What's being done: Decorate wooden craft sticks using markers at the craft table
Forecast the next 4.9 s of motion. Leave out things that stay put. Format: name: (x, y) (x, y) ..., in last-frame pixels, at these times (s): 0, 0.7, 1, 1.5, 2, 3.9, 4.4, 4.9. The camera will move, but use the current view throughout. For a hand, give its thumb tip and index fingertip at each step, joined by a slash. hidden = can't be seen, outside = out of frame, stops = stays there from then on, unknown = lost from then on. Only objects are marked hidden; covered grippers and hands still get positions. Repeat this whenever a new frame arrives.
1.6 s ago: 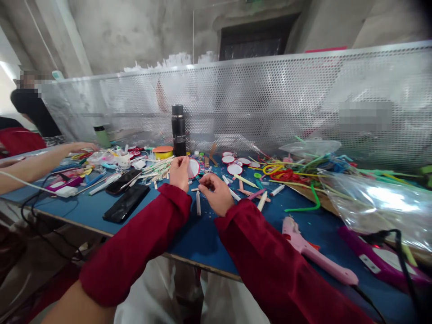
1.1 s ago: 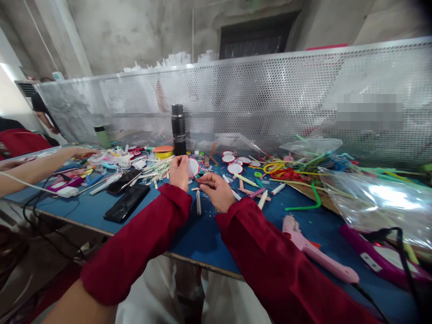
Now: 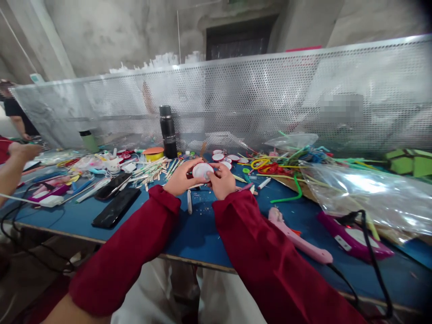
white paper disc with red rim: (203, 172) (195, 181) (195, 182) (196, 180) (199, 177) (201, 179) (206, 204) (206, 204)
left hand: (205, 179)/(205, 161) (196, 169)/(194, 169) (196, 170)/(194, 171) (198, 169)/(198, 168) (199, 172)/(199, 166) (202, 183)/(202, 166) (186, 166)/(186, 171) (186, 185)/(189, 184)
right hand: (208, 171)/(208, 166) (201, 177)/(201, 175) (202, 178)/(201, 177) (203, 177)/(203, 176) (205, 175)/(204, 170) (208, 178)/(205, 173) (203, 189)/(207, 194) (210, 184)/(209, 187)

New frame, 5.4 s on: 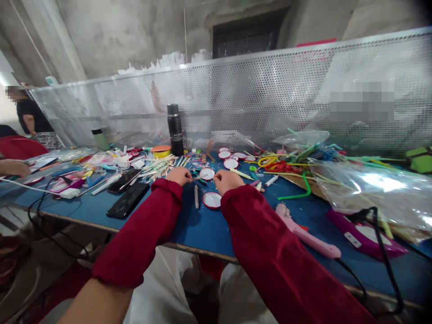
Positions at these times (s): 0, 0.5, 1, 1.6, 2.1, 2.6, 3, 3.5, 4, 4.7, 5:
white marker pen: (196, 197) (196, 197) (196, 197) (196, 197) (196, 197) (193, 189) (214, 163) (226, 152) (224, 159) (246, 159) (226, 164)
wooden craft stick: hidden hidden hidden hidden hidden hidden hidden hidden hidden (219, 167) (208, 173)
left hand: (189, 181)/(190, 180) (175, 170)/(178, 169) (182, 170)/(184, 171) (181, 169)/(183, 170) (182, 167)/(183, 168) (179, 163)/(179, 164) (182, 170)/(182, 169) unknown
right hand: (216, 178)/(215, 181) (215, 177)/(215, 180) (168, 213)/(178, 216) (170, 208)/(179, 212) (195, 188)/(200, 192) (194, 192)/(197, 195) (219, 162)/(218, 169) (217, 165)/(223, 158) (217, 167)/(214, 154) (227, 158)/(238, 156) (213, 165)/(220, 161)

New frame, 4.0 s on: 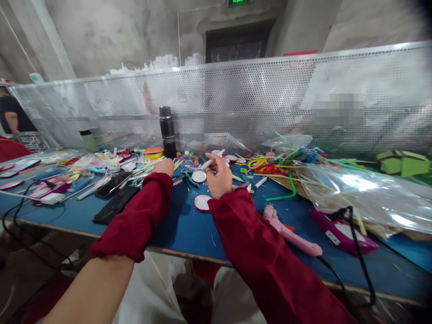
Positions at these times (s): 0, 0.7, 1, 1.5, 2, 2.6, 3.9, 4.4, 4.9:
white marker pen: (210, 162) (232, 161) (213, 167) (203, 158) (201, 168) (201, 164) (208, 170) (201, 169) (205, 166)
wooden craft stick: hidden (210, 169) (199, 175) (193, 167) (199, 169) (191, 148) hidden hidden hidden
left hand: (178, 164)/(177, 167) (201, 187)/(198, 193) (199, 168)/(198, 178) (196, 167)/(197, 170) (202, 168)/(204, 175) (195, 148)/(198, 153) (209, 169)/(214, 170) (205, 161)/(208, 171) unknown
right hand: (208, 169)/(205, 155) (218, 160)/(228, 158) (204, 166)/(212, 163) (219, 158)/(209, 154) (207, 163)/(209, 162) (214, 159)/(212, 160) (209, 163)/(208, 165) (206, 163)/(206, 167) (221, 158)/(217, 151)

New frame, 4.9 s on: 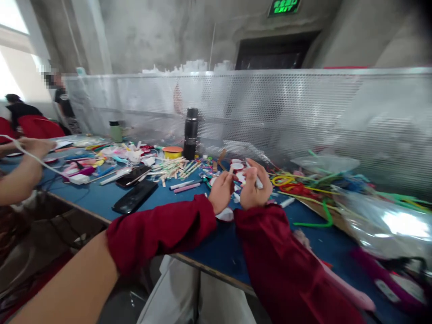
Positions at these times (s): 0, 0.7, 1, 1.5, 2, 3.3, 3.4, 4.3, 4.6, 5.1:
white paper disc with red rim: (225, 214) (225, 214) (225, 214) (228, 210) (210, 194) (203, 193) stops
white marker pen: (255, 177) (256, 179) (255, 179) (273, 178) (270, 178) (255, 188) (252, 185) stops
wooden craft stick: hidden (223, 168) (227, 172) hidden hidden (231, 182) stops
right hand: (254, 170)/(249, 161) (251, 168)/(245, 167) (249, 168)/(242, 168) (272, 164)/(263, 164) (268, 164)/(258, 164) (242, 179)/(243, 178) (242, 180)/(242, 179) (242, 180)/(243, 183) stops

